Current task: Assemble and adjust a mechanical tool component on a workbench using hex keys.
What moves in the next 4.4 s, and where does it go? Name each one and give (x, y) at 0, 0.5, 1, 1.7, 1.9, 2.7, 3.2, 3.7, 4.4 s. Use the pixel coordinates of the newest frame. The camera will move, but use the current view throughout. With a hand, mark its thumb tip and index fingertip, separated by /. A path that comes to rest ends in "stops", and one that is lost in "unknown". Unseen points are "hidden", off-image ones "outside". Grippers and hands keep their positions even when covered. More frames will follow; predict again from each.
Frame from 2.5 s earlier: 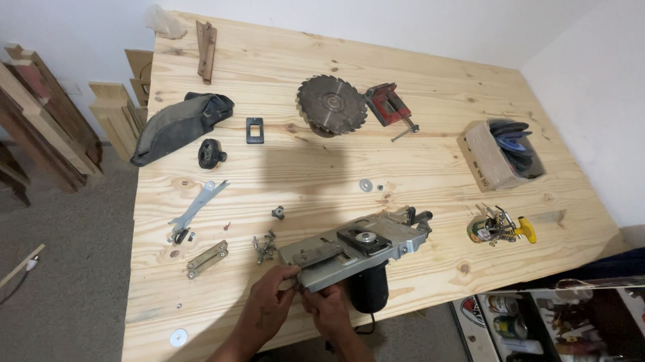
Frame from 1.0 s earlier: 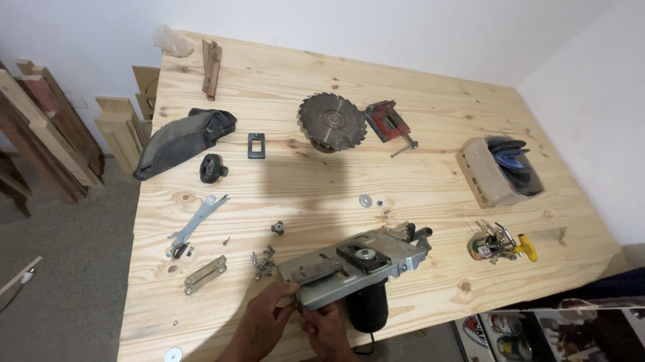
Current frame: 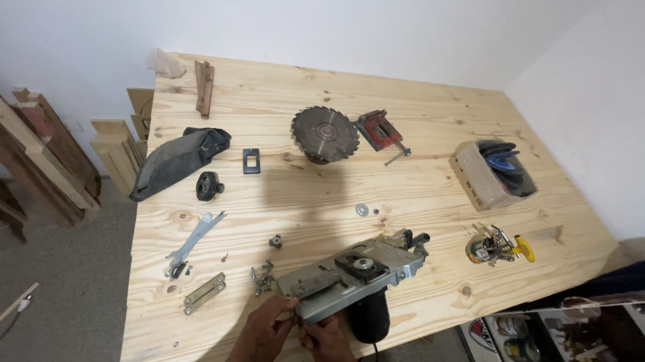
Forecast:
metal saw base with black motor and crank: (357, 279) (357, 278) (359, 275) (356, 285) (356, 285) (370, 281) (378, 276) (396, 271) (422, 255)
left hand: (288, 320)/(294, 303) (289, 320)/(293, 299) (294, 317)/(298, 299) (291, 309)/(293, 291) (414, 336)/(422, 329) (423, 268)/(414, 262) (414, 274)/(408, 272) (416, 274)/(415, 268) (473, 326)/(465, 313)
right hand: (302, 322)/(302, 316) (298, 317)/(299, 304) (307, 324)/(304, 309) (423, 311)/(413, 312) (441, 283)/(431, 278) (440, 258)/(427, 244) (452, 262)/(435, 242) (454, 259)/(439, 238) (501, 284)/(514, 265)

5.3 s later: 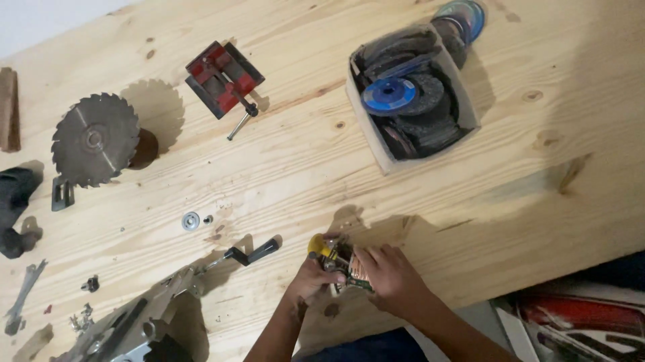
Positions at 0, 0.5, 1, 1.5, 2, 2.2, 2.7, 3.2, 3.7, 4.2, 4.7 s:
small tin can: (363, 271) (371, 288) (401, 291) (442, 257) (444, 245) stops
yellow T-handle wrench: (319, 245) (304, 242) (309, 232) (325, 233) (293, 244) (283, 268) (299, 268) (294, 271) stops
bunch of hex keys and bits: (339, 263) (334, 270) (348, 271) (358, 268) (349, 263) (343, 262) (345, 264) (346, 261) (341, 266) (343, 273) (339, 272)
small dark hex key: hidden hidden hidden hidden hidden hidden hidden hidden hidden (393, 268) (402, 281)
left hand: (347, 278)/(341, 250) (334, 264)/(326, 244) (338, 252)/(331, 237) (345, 251)/(330, 246) (319, 256)/(314, 252) (302, 280)/(297, 281) (301, 288)/(291, 277) (342, 285)/(347, 273) (350, 275)/(355, 260) (338, 279)/(345, 270) (344, 294)/(346, 286)
right hand: (368, 299)/(357, 248) (368, 308)/(361, 264) (403, 316)/(398, 272) (424, 271)/(457, 242) (430, 276)/(462, 261) (357, 296)/(355, 267) (363, 256)/(368, 238) (361, 290)/(364, 289) (372, 272)/(380, 273) (389, 270)/(393, 270) (424, 286)/(419, 296)

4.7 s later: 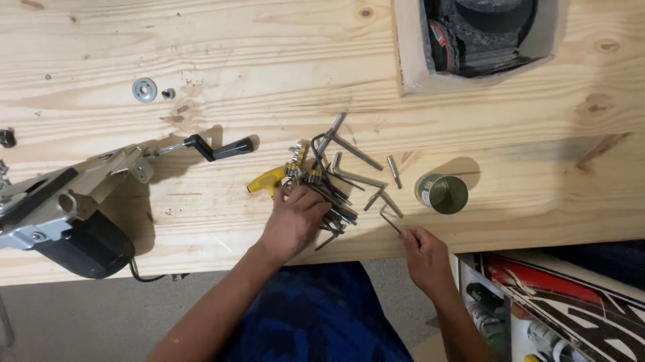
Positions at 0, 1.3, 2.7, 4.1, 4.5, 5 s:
metal saw base with black motor and crank: (58, 214) (58, 214) (58, 214) (38, 210) (25, 213) (28, 211)
small dark hex key: (388, 218) (393, 224) hidden (375, 225) stops
left hand: (324, 217)/(327, 210) (377, 257)/(368, 265) (209, 304)/(212, 304) (103, 211)/(98, 218) (92, 212)/(86, 220) (91, 216)/(94, 223)
right hand: (410, 228)/(400, 237) (394, 232)/(397, 229) (341, 247)/(337, 251) (167, 247)/(163, 239) (172, 233)/(173, 230) (176, 228)/(177, 227)

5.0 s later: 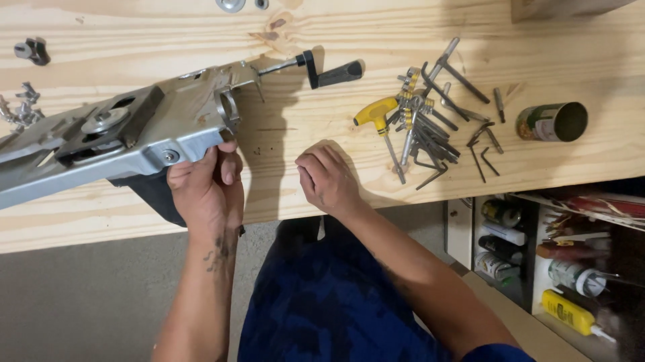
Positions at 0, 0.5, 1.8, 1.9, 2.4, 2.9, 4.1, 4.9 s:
silver hex key: hidden (231, 149) (225, 174) (225, 173) (221, 181) (207, 155) (210, 154) hidden
left hand: (216, 145)/(221, 153) (206, 139)/(227, 149) (222, 168)/(223, 151) (219, 164)/(221, 150) (206, 160)/(219, 163) (210, 154)/(220, 170) (213, 160)/(225, 158) (226, 147)/(233, 160)

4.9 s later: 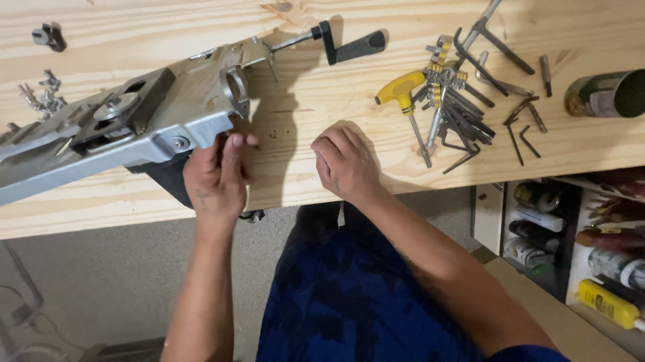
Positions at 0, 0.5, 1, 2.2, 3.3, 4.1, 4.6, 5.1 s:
metal saw base with black motor and crank: (129, 129) (128, 126) (133, 129) (190, 140) (276, 154) (280, 150) (250, 133) (263, 140)
silver hex key: hidden hidden hidden hidden (300, 201) (289, 197) (282, 185) (265, 156)
left hand: (239, 134)/(247, 147) (227, 120)/(223, 130) (221, 126)/(244, 156) (220, 196)/(241, 189) (265, 168)/(284, 159) (269, 174)/(281, 157) (229, 152)/(222, 158) (255, 149)/(249, 152)
right hand: (317, 148)/(316, 150) (316, 147)/(315, 151) (315, 153)/(315, 150) (226, 121)/(223, 109) (298, 212)/(302, 211) (293, 212)/(286, 202) (285, 210)/(284, 202) (284, 172)/(277, 181)

